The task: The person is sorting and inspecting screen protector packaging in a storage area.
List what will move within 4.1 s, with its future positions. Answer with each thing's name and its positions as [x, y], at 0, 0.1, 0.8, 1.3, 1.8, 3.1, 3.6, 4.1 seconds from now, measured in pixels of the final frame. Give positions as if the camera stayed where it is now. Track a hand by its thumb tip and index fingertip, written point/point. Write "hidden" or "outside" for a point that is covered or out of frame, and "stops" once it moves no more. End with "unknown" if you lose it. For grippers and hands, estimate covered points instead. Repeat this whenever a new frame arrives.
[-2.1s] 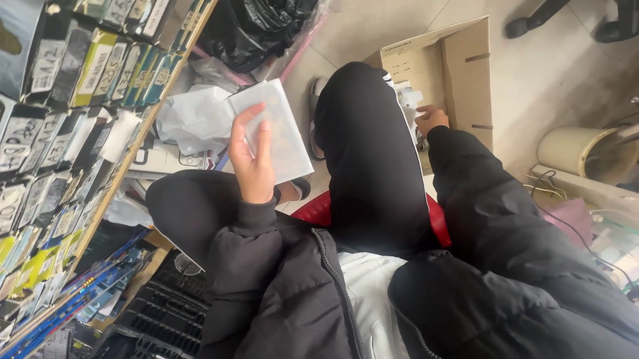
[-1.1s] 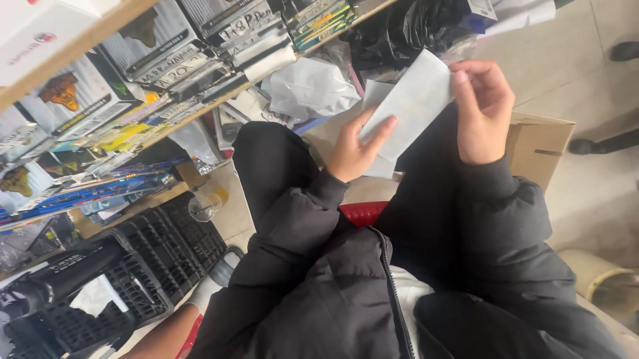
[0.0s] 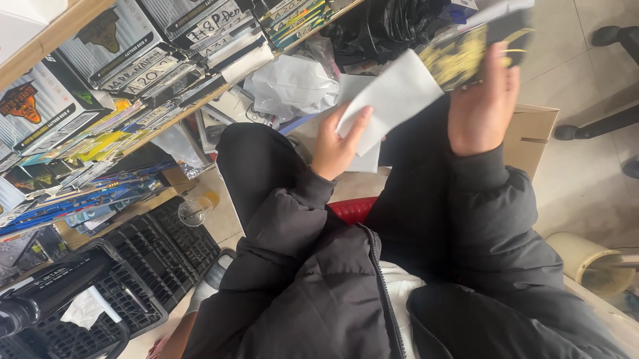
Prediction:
white paper sleeve: [391, 100] [376, 94] [376, 105] [374, 100] [365, 89] [368, 89] [360, 85] [363, 90]
black screen protector with gold warrior print: [477, 52] [486, 51] [413, 70] [407, 75] [403, 67] [412, 67] [399, 62] [399, 65]
right hand: [477, 90]/[497, 45] [518, 49]/[505, 24] [414, 77]/[416, 39] [435, 65]/[453, 18] [428, 69]/[450, 18] [380, 123]/[360, 104] [393, 99]/[380, 73] [429, 69]/[454, 18]

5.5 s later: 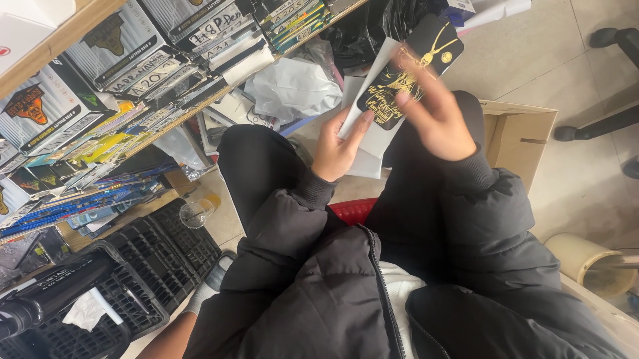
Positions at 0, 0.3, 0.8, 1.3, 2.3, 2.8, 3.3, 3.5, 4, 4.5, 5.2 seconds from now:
white paper sleeve: [369, 90] [368, 90] [371, 90] [359, 85] [371, 90] [366, 90] [374, 153] [370, 140] [383, 139] stops
black screen protector with gold warrior print: [410, 72] [408, 71] [407, 74] [396, 60] [410, 74] [407, 66] [387, 97] [393, 89] [451, 50] [452, 48] [411, 70]
left hand: [371, 116]/[378, 107] [370, 114]/[377, 108] [371, 118]/[378, 110] [357, 109]/[365, 109] [371, 116]/[379, 108] [367, 114]/[375, 105] [351, 104]/[368, 104] [354, 104]/[350, 128] [372, 116]/[375, 121] [374, 117]/[372, 120] [367, 111]/[375, 118]
right hand: [399, 93]/[397, 58] [412, 80]/[422, 35] [423, 72]/[442, 22] [388, 107]/[372, 94] [410, 80]/[424, 34] [426, 70]/[482, 19] [401, 94]/[397, 84] [410, 84]/[408, 78] [469, 56]/[475, 33] [468, 55]/[478, 32] [416, 79]/[435, 47]

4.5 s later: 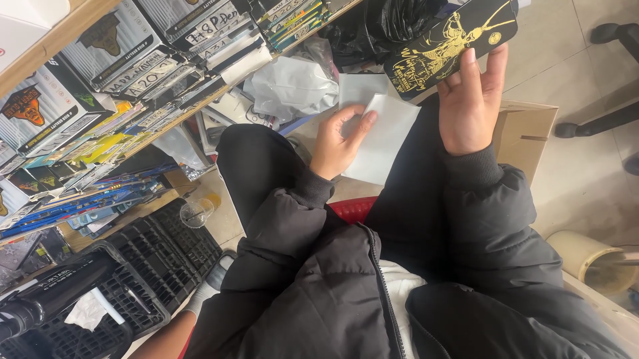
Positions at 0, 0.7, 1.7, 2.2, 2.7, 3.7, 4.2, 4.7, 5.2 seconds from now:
white paper sleeve: [382, 139] [380, 136] [501, 68] [464, 163] [448, 166] hidden hidden hidden hidden
black screen protector with gold warrior print: [451, 46] [410, 68] hidden hidden hidden hidden hidden hidden hidden
white paper sleeve: [355, 89] [352, 87] [359, 113] [376, 119] [381, 116] [378, 119] [381, 123] [363, 116] [362, 129]
black Super X Glass screen protector: hidden hidden hidden hidden hidden [391, 83] [417, 77] [428, 59] [398, 73]
left hand: [373, 116]/[372, 119] [367, 110]/[375, 117] [347, 101]/[365, 93] [374, 103]/[373, 82] [376, 105]/[374, 77] [371, 121]/[374, 108] [372, 124]/[375, 112] [351, 110]/[363, 99] [360, 115]/[370, 107]
right hand: [468, 52]/[478, 30] [415, 77]/[434, 44] [532, 45]/[536, 25] [485, 160]/[488, 158] [460, 169]/[461, 161] [414, 68]/[405, 76] [449, 50]/[441, 67] [456, 51]/[457, 66] [397, 87]/[391, 53]

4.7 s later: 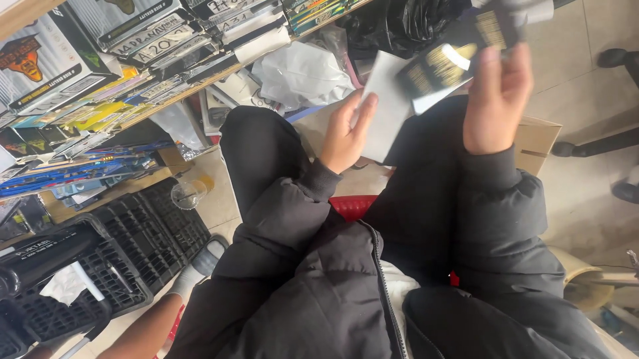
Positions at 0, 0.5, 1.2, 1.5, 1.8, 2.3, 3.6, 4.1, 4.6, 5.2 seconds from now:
white paper sleeve: [384, 108] [382, 121] [375, 119] [377, 120] [375, 118] [375, 118] [373, 116] [383, 124] [381, 123] [372, 118]
black Super X Glass screen protector: [459, 55] [429, 66] [411, 58] [418, 63] [411, 59] [408, 58] [406, 54] [427, 70] [424, 70] [405, 56]
left hand: [374, 100]/[385, 90] [384, 106]/[393, 98] [372, 97]/[375, 103] [377, 101]/[388, 95] [372, 99]/[372, 107] [374, 98]/[368, 116] [368, 97]/[375, 84] [384, 107]/[392, 111] [382, 106]/[387, 108] [366, 99]/[372, 98]
right hand: [491, 49]/[488, 65] [427, 80]/[424, 44] [401, 106]/[385, 82] [428, 74]/[417, 45] [423, 81]/[405, 60] [435, 73]/[423, 51] [405, 111]/[391, 114] [429, 81]/[435, 37] [448, 62]/[472, 12] [431, 82]/[413, 83]

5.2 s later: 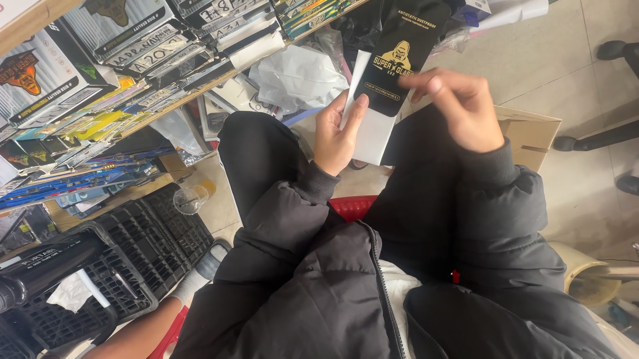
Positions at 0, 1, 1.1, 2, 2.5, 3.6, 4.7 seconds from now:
white paper sleeve: [368, 120] [383, 119] [388, 128] [390, 125] [390, 126] [379, 139] [398, 123]
black Super X Glass screen protector: [399, 58] [426, 67] [420, 74] [445, 56] [427, 66] hidden hidden
bunch of white sleeves: hidden hidden hidden hidden hidden [578, 226] [446, 170]
left hand: [362, 101]/[369, 100] [388, 114]/[393, 98] [391, 117]/[393, 108] [384, 110]/[361, 132] [385, 110]/[384, 124] [377, 129]/[374, 119] [414, 121]/[406, 113]
right hand: [426, 83]/[408, 84] [427, 76]/[430, 63] [425, 81]/[420, 63] [447, 64]/[451, 41] [418, 85]/[429, 55] [515, 90]/[498, 72] [439, 173]/[458, 180]

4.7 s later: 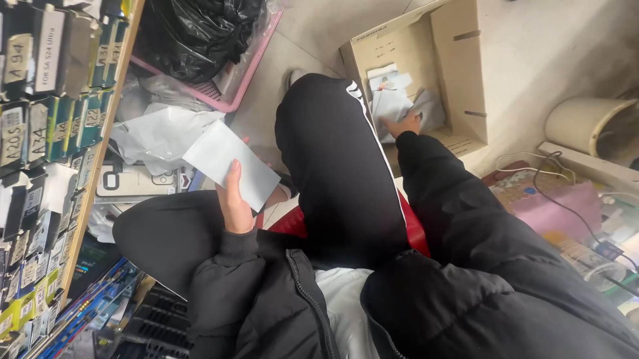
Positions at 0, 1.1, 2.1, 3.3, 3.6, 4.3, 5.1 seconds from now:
bunch of white sleeves: [391, 105] [387, 98] [372, 83] [224, 208] [248, 276] [177, 246] [42, 352]
antistatic screen protector retail box: [382, 76] [382, 76] [382, 76] [382, 76] [374, 89] [421, 56] [259, 277]
left hand: [239, 159]/[243, 140] [240, 155]/[242, 138] [235, 156]/[242, 138] [216, 236]/[234, 157] [305, 247]/[251, 199] [171, 256]/[119, 236] outside
right hand: [381, 117]/[408, 110] [375, 102]/[402, 110] [364, 94]/[386, 79] [376, 67]/[370, 59] [375, 105]/[393, 93] [435, 62]/[442, 55] [267, 272]/[255, 238]

